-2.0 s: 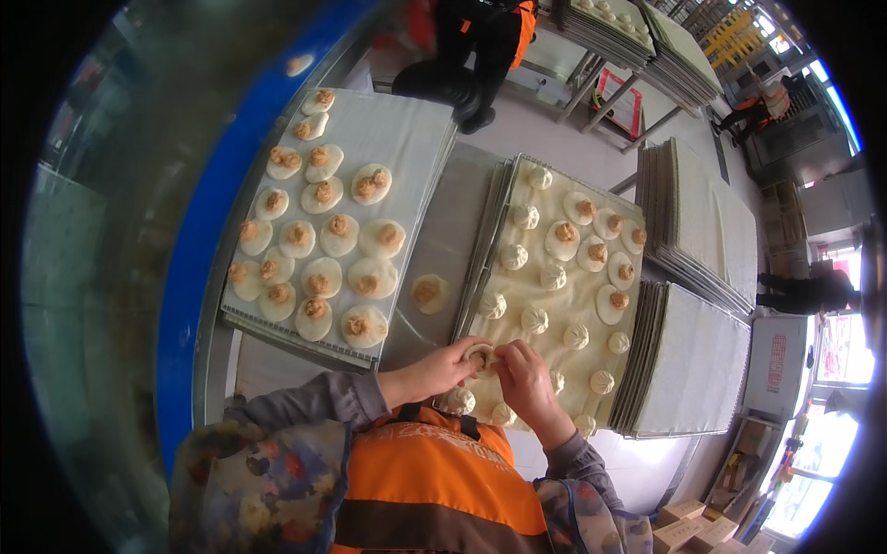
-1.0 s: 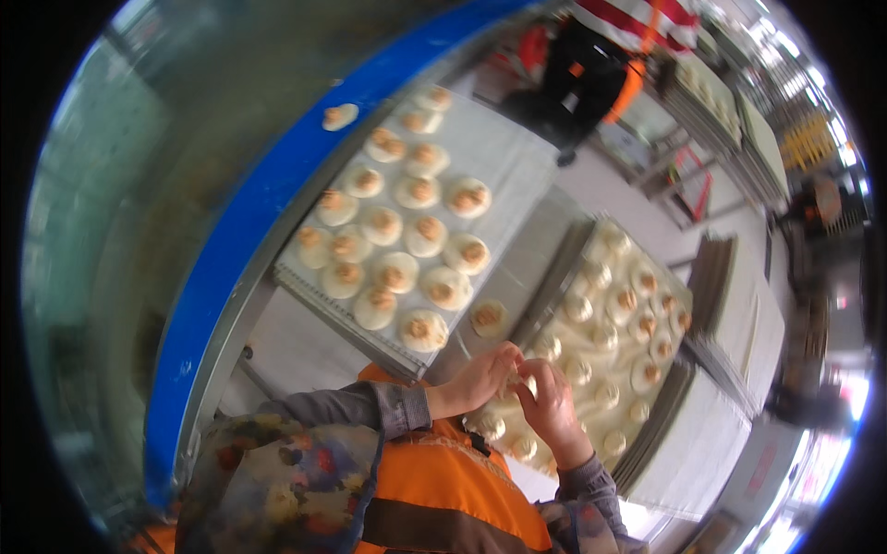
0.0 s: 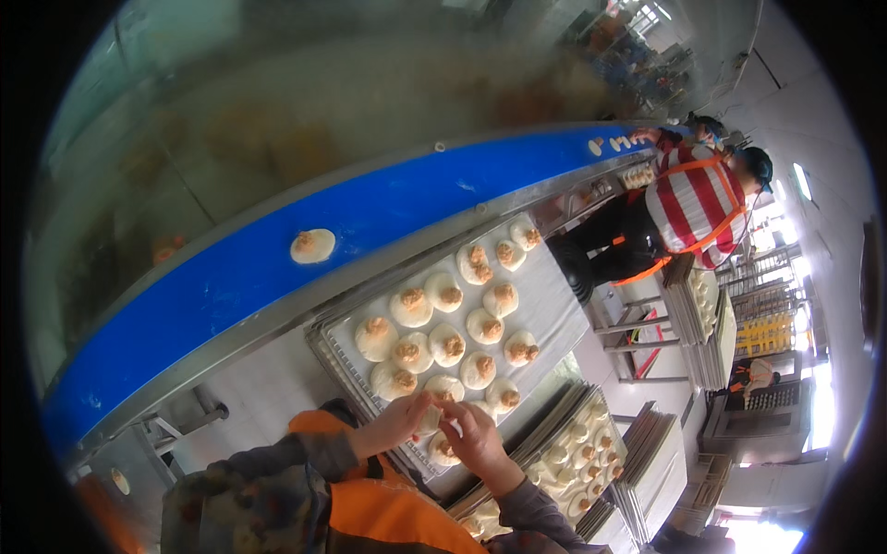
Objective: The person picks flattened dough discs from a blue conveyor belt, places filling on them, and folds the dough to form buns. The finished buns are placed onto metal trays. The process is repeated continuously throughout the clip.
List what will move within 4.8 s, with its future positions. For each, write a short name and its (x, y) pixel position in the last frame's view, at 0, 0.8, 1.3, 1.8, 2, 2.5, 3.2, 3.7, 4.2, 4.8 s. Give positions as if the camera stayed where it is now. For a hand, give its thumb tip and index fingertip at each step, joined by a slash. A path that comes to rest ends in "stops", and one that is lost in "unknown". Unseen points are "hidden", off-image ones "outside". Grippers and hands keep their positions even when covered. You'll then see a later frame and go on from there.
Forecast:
pleated dough bun: (434, 414) (449, 439) (499, 461) (576, 487) stops
dough disc with filling: (595, 147) (595, 147) (595, 147) (595, 147) (595, 147) (595, 147) (411, 167) (349, 199) (545, 199) (536, 255)
dough disc with filling: hidden (600, 184) (600, 184) (600, 184) (600, 184) (600, 184) (600, 184) (419, 187) (479, 237) (523, 293)
flat dough disc: hidden hidden (634, 205) (634, 205) (634, 205) (634, 205) (634, 205) (634, 205) (634, 205) (370, 207)
left hand: (427, 396)/(440, 403) (447, 401)/(456, 443) (489, 433)/(491, 451) (542, 477)/(536, 473) (524, 460)/(522, 456) (432, 211)/(428, 210) (380, 222)/(391, 206) (302, 252)/(302, 233) (520, 221)/(528, 209) (369, 218)/(365, 194)
right hand: (441, 423)/(442, 408) (462, 450)/(464, 435) (489, 473)/(505, 459) (560, 492)/(578, 483) (558, 493)/(576, 484) (595, 483)/(599, 475) (492, 180)/(487, 164) (399, 197)/(418, 186) (468, 245)/(478, 223) (514, 276)/(523, 261)

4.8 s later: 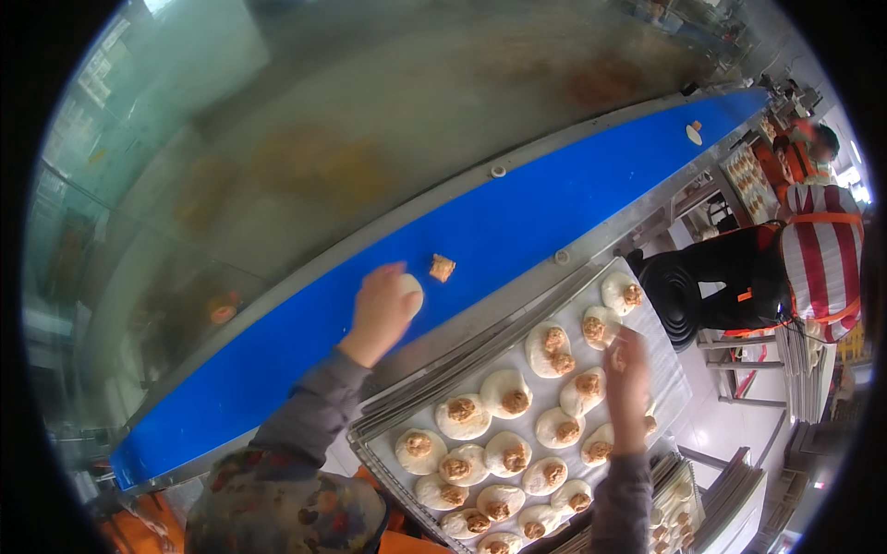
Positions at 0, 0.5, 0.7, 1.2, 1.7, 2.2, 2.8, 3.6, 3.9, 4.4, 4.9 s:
dough disc with filling: (609, 395) (638, 414) stops
flat dough disc: (406, 294) (326, 350) (426, 398) (596, 485) (609, 466) (607, 458) (612, 461) (620, 466) stops
lump of meat filling: (442, 267) (394, 328) (423, 394) (605, 489) (620, 468) (619, 461) (622, 461) stops
left hand: (414, 296)/(404, 265) (317, 339)/(316, 332) (396, 384)/(405, 368) (573, 492)/(599, 473) (590, 458)/(615, 446) (591, 452)/(619, 429) (534, 370)/(538, 359) outside outside outside outside
right hand: (604, 354)/(616, 333) (381, 346)/(386, 332) (408, 411)/(422, 385) (612, 484)/(609, 470) (615, 462)/(622, 453) (610, 457)/(631, 445) (665, 432)/(661, 420) outside/(635, 550) outside outside outside

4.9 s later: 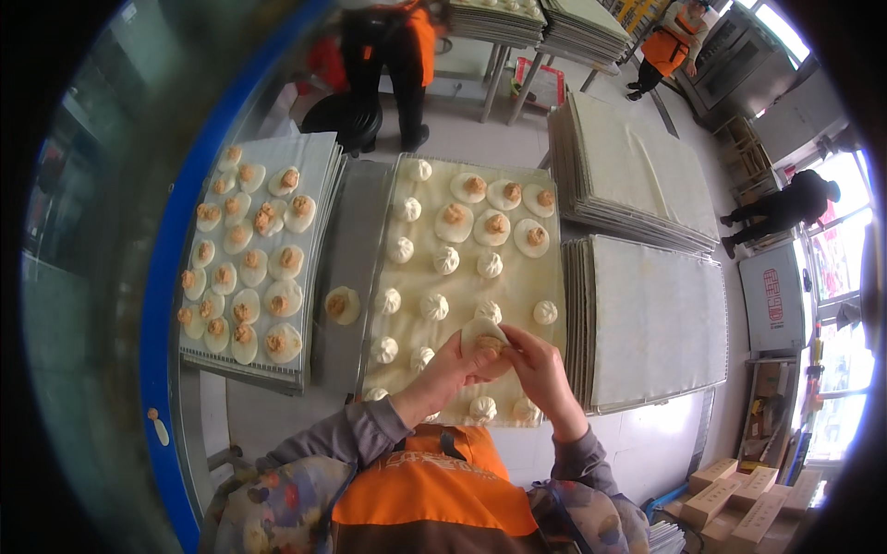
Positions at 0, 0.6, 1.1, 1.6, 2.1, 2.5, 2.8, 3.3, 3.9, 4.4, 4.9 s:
filled dough bun: (484, 345) (462, 356) (441, 365) (427, 366) (426, 372) (422, 370) (420, 373) (415, 375) (416, 370) (408, 369) (381, 377)
left hand: (489, 345)/(491, 336) (465, 367)/(466, 348) (450, 365)/(454, 354) (441, 367)/(445, 352) (440, 383)/(443, 378) (433, 373)/(446, 360) (434, 378)/(443, 375) (430, 376)/(440, 367) (415, 346)/(434, 349) (398, 348)/(426, 360) (375, 347)/(401, 355)
right hand: (501, 356)/(501, 331) (479, 362)/(482, 355) (464, 362)/(464, 353) (449, 367)/(444, 355) (443, 374)/(431, 359) (442, 376)/(434, 361) (435, 379)/(429, 365) (431, 379)/(424, 365) (437, 370)/(427, 360) (422, 375)/(420, 369) (403, 377)/(400, 368)

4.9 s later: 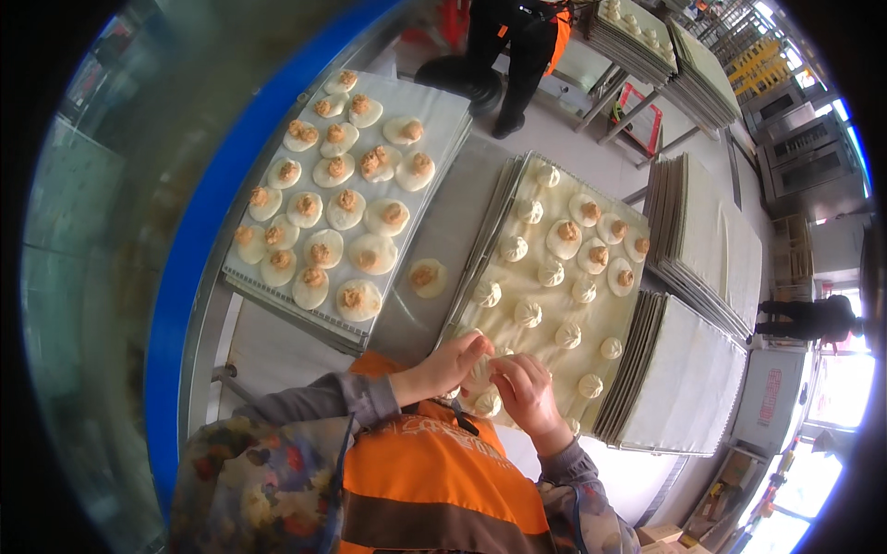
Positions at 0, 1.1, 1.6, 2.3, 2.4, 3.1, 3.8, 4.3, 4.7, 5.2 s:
filled dough bun: (480, 374) (553, 352) (613, 316) stops
filled dough bun: (564, 238) (564, 238) (559, 241) (561, 283) (544, 307) (525, 335) (498, 344) (493, 338) (481, 336) (479, 345)
left hand: (484, 344)/(493, 353) (551, 333)/(552, 339) (562, 232)/(555, 219) (570, 286)/(562, 274) (548, 309)/(550, 304) (524, 344)/(529, 328) (507, 346)/(515, 331) (490, 345)/(499, 326) (479, 346)/(492, 324) (485, 354)/(492, 339)
right hand: (494, 376)/(499, 370) (558, 356)/(569, 345) (606, 319)/(624, 294) (577, 294)/(570, 287) (557, 316)/(554, 312) (533, 342)/(534, 331) (513, 350)/(513, 332) (503, 347)/(502, 333) (501, 342)/(498, 329) (491, 353)/(489, 342)

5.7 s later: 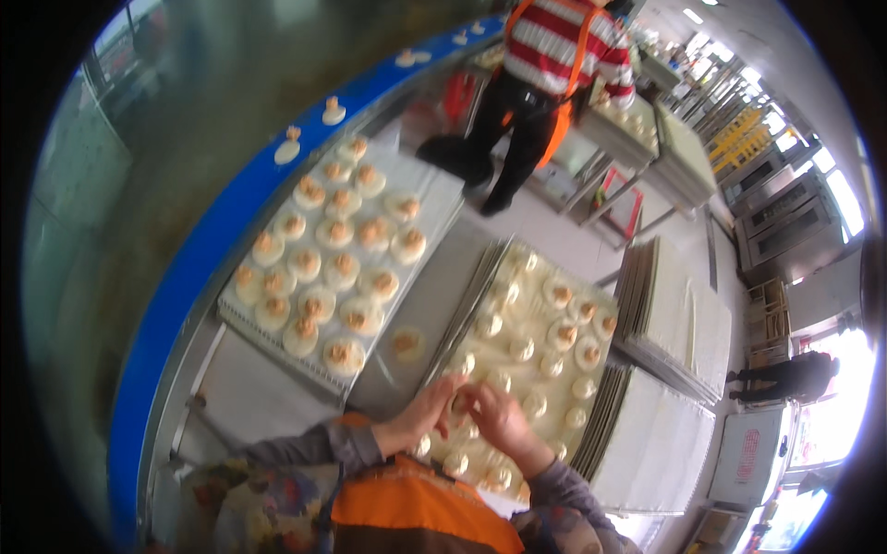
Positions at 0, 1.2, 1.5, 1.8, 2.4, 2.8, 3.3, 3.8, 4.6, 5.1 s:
filled dough bun: (459, 402) (446, 400) (440, 405) (443, 403) (532, 320) hidden hidden hidden hidden hidden
dough disc with filling: (405, 60) (405, 60) (405, 60) (405, 60) (405, 60) (405, 60) (185, 215) (167, 252) (222, 171) (386, 167)
flat dough disc: (421, 57) (421, 57) (421, 57) (421, 57) (421, 57) (421, 57) (421, 57) (421, 57) (237, 203) (409, 188)
dough disc with filling: (460, 39) (460, 39) (460, 39) (460, 39) (460, 39) (460, 39) (460, 39) (460, 39) (278, 148) (411, 175)
left hand: (450, 386)/(463, 389) (438, 375)/(457, 383) (432, 369)/(451, 404) (433, 369)/(449, 396) (475, 312)/(473, 301) (235, 200)/(232, 198) (208, 248)/(202, 247) (181, 309)/(176, 303) (221, 236)/(226, 212) (401, 167)/(393, 166)
right hand: (466, 405)/(465, 392) (458, 402)/(458, 393) (457, 403)/(454, 399) (457, 404)/(455, 397) (521, 340)/(531, 307) (552, 318)/(564, 281) (303, 186)/(297, 171) (290, 160)/(290, 155) (304, 174)/(306, 167) (417, 178)/(429, 189)

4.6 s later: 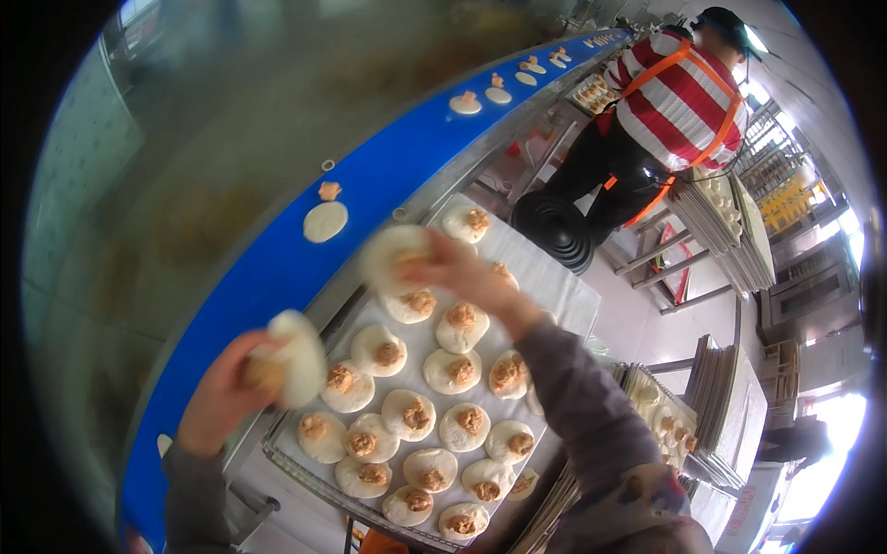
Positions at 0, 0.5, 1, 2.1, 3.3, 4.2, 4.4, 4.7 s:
dough disc with filling: (288, 360) (512, 258) (505, 251) stops
flat dough disc: (304, 357) (513, 263) hidden hidden hidden hidden hidden hidden
dough disc with filling: (395, 260) (545, 277) stops
dough disc with filling: (466, 104) (466, 104) (466, 104) (260, 270) (522, 324) hidden hidden hidden
dough disc with filling: (498, 94) (498, 94) (498, 94) (325, 237) (574, 296) hidden hidden hidden
flat dough disc: hidden (515, 82) (515, 82) (515, 82) (515, 82) (255, 339) (226, 363) (198, 395)
lump of meat filling: hidden hidden (416, 128) (416, 128) (416, 128) (300, 227) (263, 262) (222, 297)
left hand: (272, 391)/(273, 346) (522, 254)/(506, 246) (416, 162)/(408, 162) (272, 275)/(262, 262) (503, 328)/(516, 310) (237, 312)/(235, 294) (215, 360)/(212, 340) (198, 407)/(190, 380)
right hand: (408, 275)/(401, 251) (539, 271)/(545, 282) (572, 272)/(577, 252) (324, 223)/(324, 213) (580, 291)/(585, 278) (322, 227)/(315, 212) (298, 256)/(300, 254) (256, 306)/(251, 295)

